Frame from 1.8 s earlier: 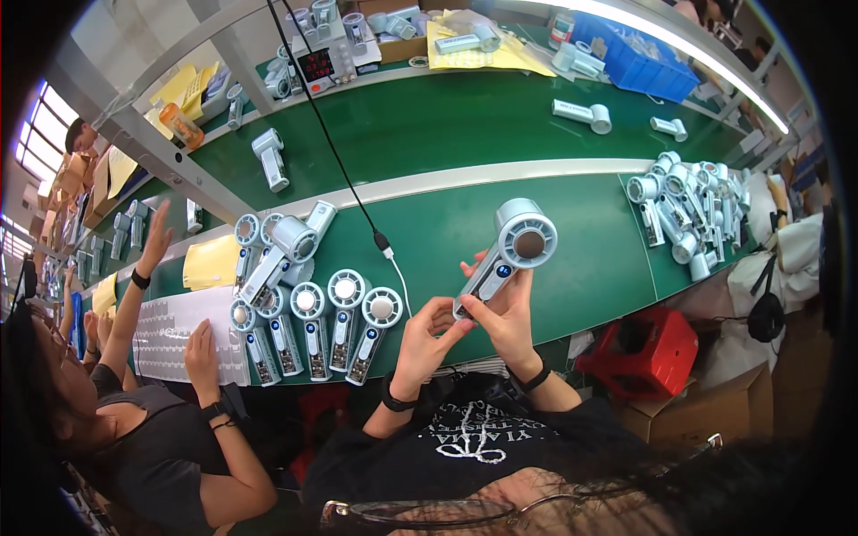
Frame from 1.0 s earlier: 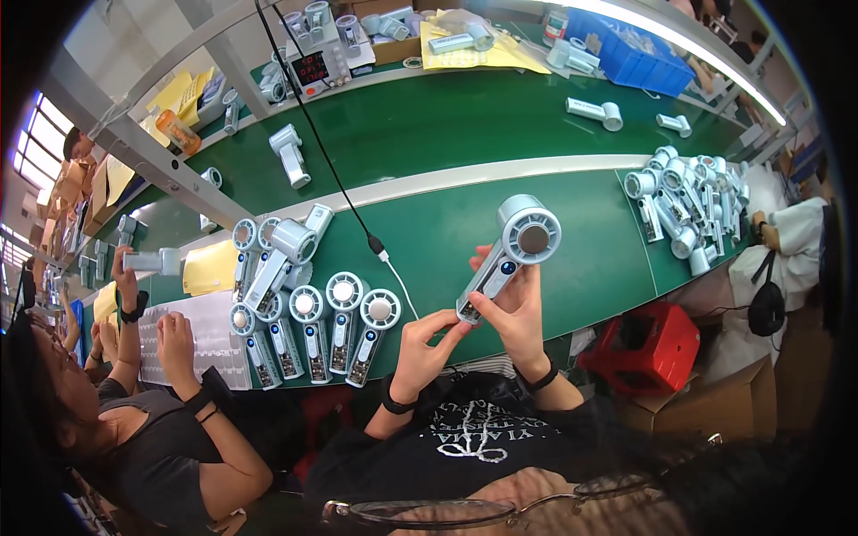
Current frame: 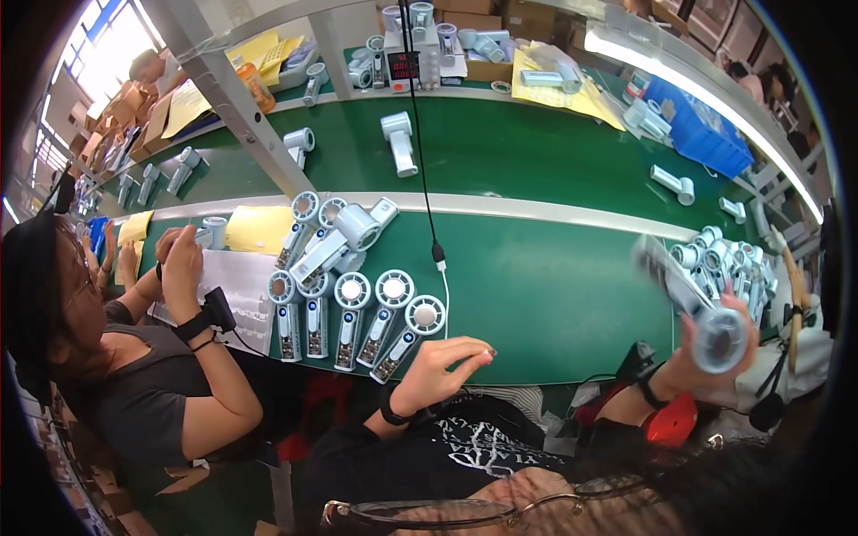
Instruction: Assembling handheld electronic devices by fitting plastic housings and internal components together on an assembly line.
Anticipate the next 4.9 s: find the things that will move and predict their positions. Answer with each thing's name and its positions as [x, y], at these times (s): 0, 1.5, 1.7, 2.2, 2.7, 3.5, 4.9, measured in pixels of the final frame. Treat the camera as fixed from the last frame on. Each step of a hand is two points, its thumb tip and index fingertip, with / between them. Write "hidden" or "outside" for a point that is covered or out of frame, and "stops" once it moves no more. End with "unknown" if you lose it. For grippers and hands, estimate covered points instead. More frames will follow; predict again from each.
light blue handheld fan: [694, 306] [701, 199] stops
light blue handheld fan: [399, 142] [455, 144] [440, 152] [537, 228] [563, 274] [474, 261] [550, 375]
white charging cable: [446, 295] [449, 293] [445, 294] [449, 295] [452, 292] [443, 277] [448, 307]
left hand: [485, 361]/[487, 357] [474, 357]/[480, 354] [473, 356]/[479, 355] [502, 319]/[501, 317] [509, 326]/[506, 325] [452, 330]/[450, 331] [466, 353]/[468, 363]
right hand: [712, 364]/[736, 304] [451, 155]/[471, 140] [444, 165]/[460, 148] [539, 232]/[520, 226] [542, 282]/[544, 262] [499, 273]/[487, 229] [550, 370]/[579, 324]

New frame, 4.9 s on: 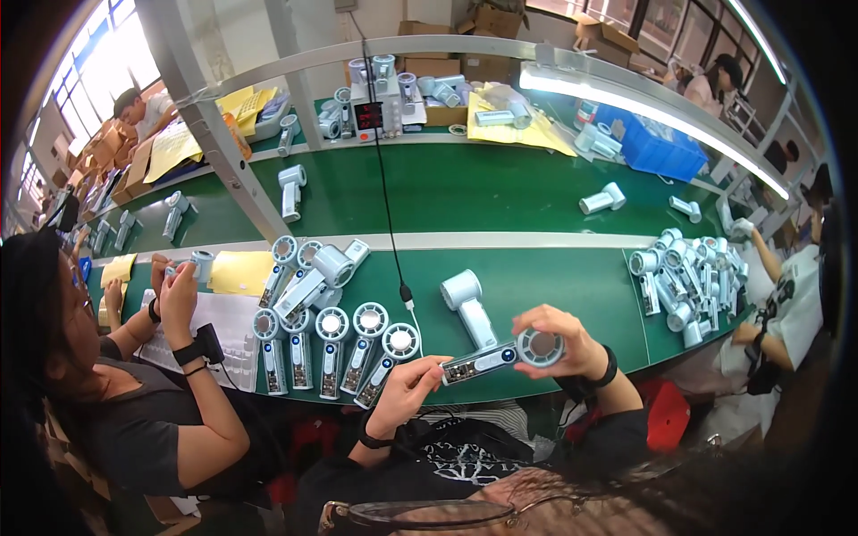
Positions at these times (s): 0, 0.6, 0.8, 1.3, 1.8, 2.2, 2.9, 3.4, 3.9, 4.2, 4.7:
light blue handheld fan: [504, 356] [624, 325] [592, 308] [624, 280] [533, 187] [589, 178] stops
light blue handheld fan: [471, 308] [471, 308] [471, 308] [471, 308] [471, 308] [471, 308] [492, 303] [495, 303] [493, 290] [421, 280] [431, 297]
light blue handheld fan: [291, 190] [291, 190] [291, 190] [291, 190] [291, 190] [291, 190] [291, 190] [291, 190] [291, 190] [291, 190] [425, 194]
white charging cable: [418, 332] [421, 315] [426, 316] [426, 318] [425, 317] [420, 316] [420, 319] [422, 319] [422, 318] [417, 314] [409, 308]
left hand: [440, 373]/[443, 382] [428, 348]/[437, 353] [444, 354]/[452, 363] [448, 360]/[453, 369] [433, 358]/[440, 370] [429, 362]/[436, 373] [456, 368]/[455, 370] [472, 355]/[468, 353] [463, 350]/[460, 347] [425, 352]/[421, 348] [402, 359]/[414, 370]
right hand: [519, 375]/[533, 323] [680, 361]/[692, 282] [646, 328]/[661, 273] [619, 282]/[583, 245] [546, 182]/[564, 179] [499, 263]/[509, 239] [480, 308]/[481, 305] [496, 297]/[485, 299] [480, 297]/[487, 284] [448, 278]/[434, 243] [433, 230]/[432, 218]

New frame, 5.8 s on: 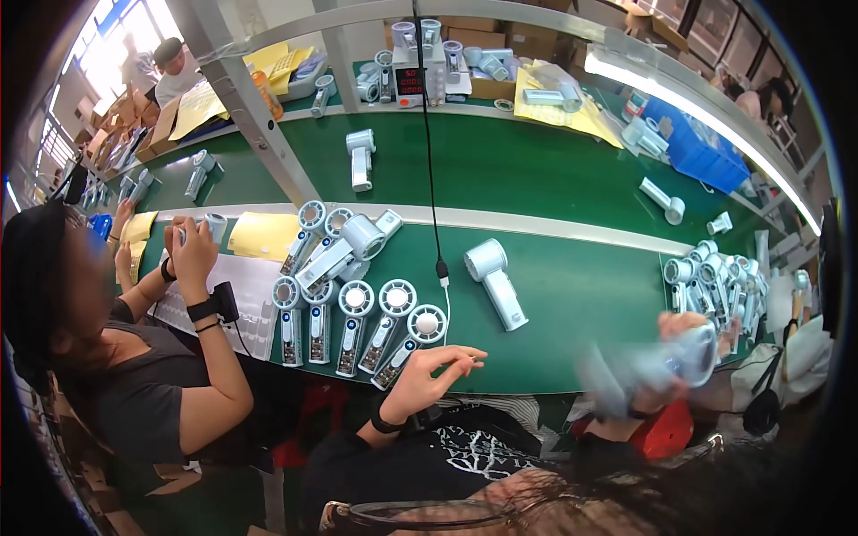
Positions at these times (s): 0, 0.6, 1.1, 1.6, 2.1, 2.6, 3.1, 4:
light blue handheld fan: [654, 366] [597, 223] [565, 185] [600, 192] stops
light blue handheld fan: [361, 158] [361, 158] [361, 158] [402, 147] [527, 147] [590, 292] [582, 302] [572, 344]
white charging cable: [448, 308] [444, 309] [443, 307] [446, 307] [448, 310] [477, 308] [470, 308] [466, 316]
left hand: [465, 359]/[470, 368] [468, 355]/[471, 362] [461, 355]/[466, 360] [451, 357]/[458, 360] [477, 360]/[481, 365] [538, 345]/[537, 342] [518, 353]/[516, 354] [482, 377]/[483, 382]
right hand: [674, 350]/[728, 320] [628, 219]/[625, 201] [570, 168]/[590, 161] [409, 180]/[424, 162] [517, 210]/[519, 188] [577, 304]/[551, 283] [528, 323]/[540, 303] [561, 368]/[598, 292]

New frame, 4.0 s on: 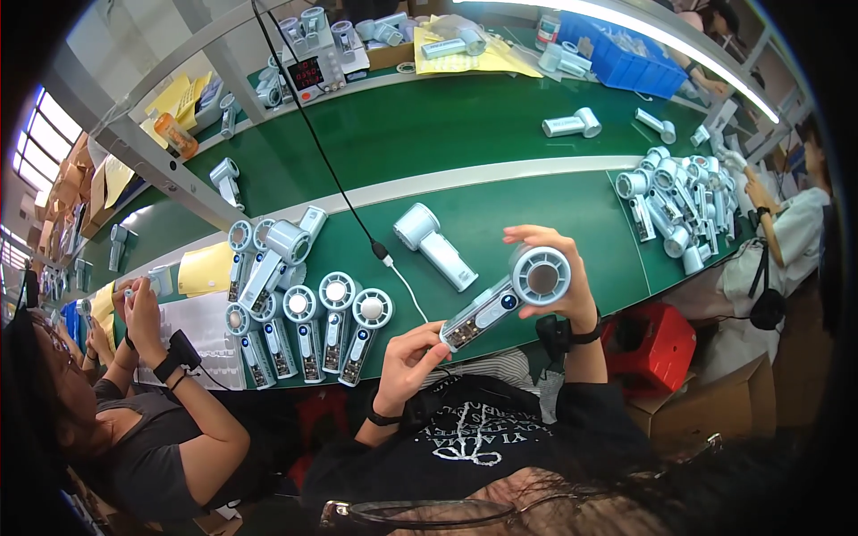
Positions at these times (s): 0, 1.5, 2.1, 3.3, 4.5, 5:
light blue handheld fan: [434, 245] [434, 245] [434, 245] [486, 260] [477, 259] [432, 263]
light blue handheld fan: [507, 295] [699, 296] [493, 119] [598, 105] stops
white charging cable: [409, 289] [395, 287] [396, 283] [401, 286] [397, 278] [395, 275]
left hand: [444, 347]/[448, 352] [449, 329]/[456, 327] [424, 337]/[428, 338] [470, 329]/[467, 327] [440, 321]/[438, 320] [405, 333]/[413, 333]
right hand: [520, 318]/[538, 226] [705, 281]/[753, 253] [499, 106]/[532, 98] [495, 254]/[478, 255] [475, 273]/[478, 238] [437, 169]/[433, 146]

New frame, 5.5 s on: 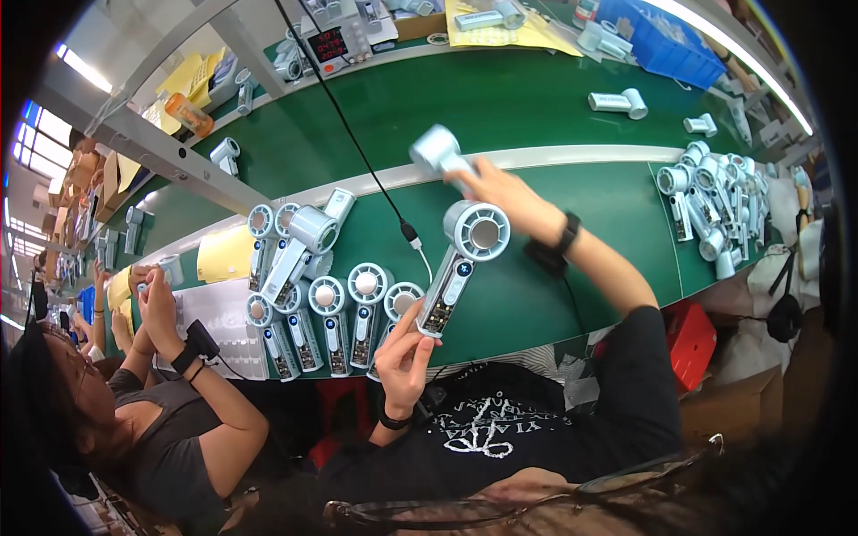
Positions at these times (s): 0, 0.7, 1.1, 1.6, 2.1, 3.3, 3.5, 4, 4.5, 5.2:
light blue handheld fan: [460, 265] [543, 313] [659, 295] [732, 379] [562, 296] [537, 100] [531, 100] [569, 99] stops
light blue handheld fan: [448, 161] [487, 239] stops
light blue handheld fan: [225, 158] [225, 158] [225, 158] [225, 158] [225, 158] [225, 158] [225, 158] [331, 116] [443, 94] [568, 263]
left hand: [430, 336]/[435, 335] [469, 347]/[470, 355] [428, 325]/[437, 339] [459, 315]/[466, 325] [465, 298]/[471, 304] [438, 315]/[417, 309] [435, 315]/[420, 313] [422, 328]/[412, 329] [446, 326]/[451, 330] [519, 310]/[516, 308]
right hand: [470, 200]/[457, 180] [541, 338]/[569, 273] [664, 313]/[706, 261] [737, 395]/[778, 304] [560, 302]/[633, 233] [548, 91]/[560, 83] [537, 89]/[548, 83] [344, 141]/[361, 117] [509, 155]/[504, 125] [567, 262]/[534, 250]

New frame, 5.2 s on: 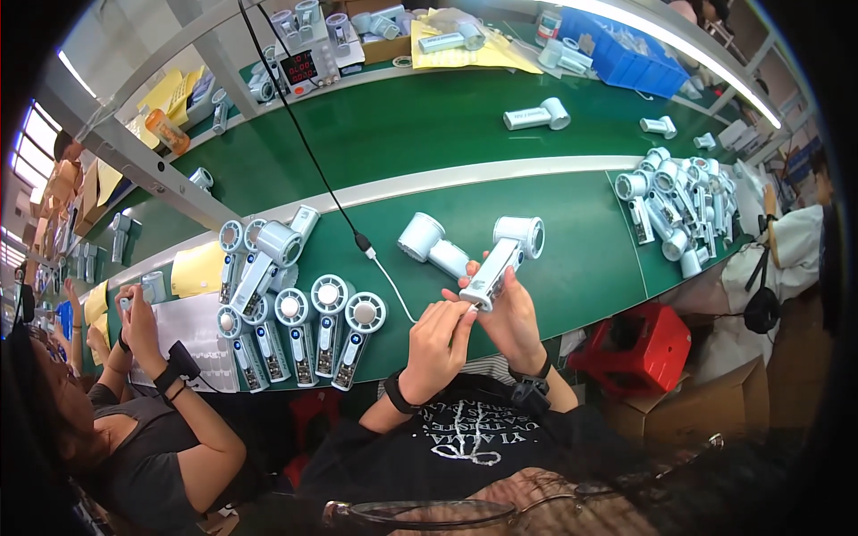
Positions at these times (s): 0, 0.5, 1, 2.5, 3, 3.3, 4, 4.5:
light blue handheld fan: [503, 259] [514, 259] [512, 259] [440, 262] [438, 271] [470, 283] [577, 272] [503, 301]
left hand: [472, 315]/[469, 313] [459, 321]/[457, 320] [457, 316]/[454, 313] [429, 316]/[421, 300] [426, 322]/[425, 301] [434, 331]/[437, 306] [408, 344]/[406, 353] [469, 342]/[454, 345]
right hand: [517, 266]/[484, 257] [498, 282]/[490, 251] [482, 282]/[489, 248] [543, 132]/[560, 108] [490, 235]/[465, 154] [494, 300]/[484, 230] [559, 321]/[596, 256] [514, 315]/[551, 264]

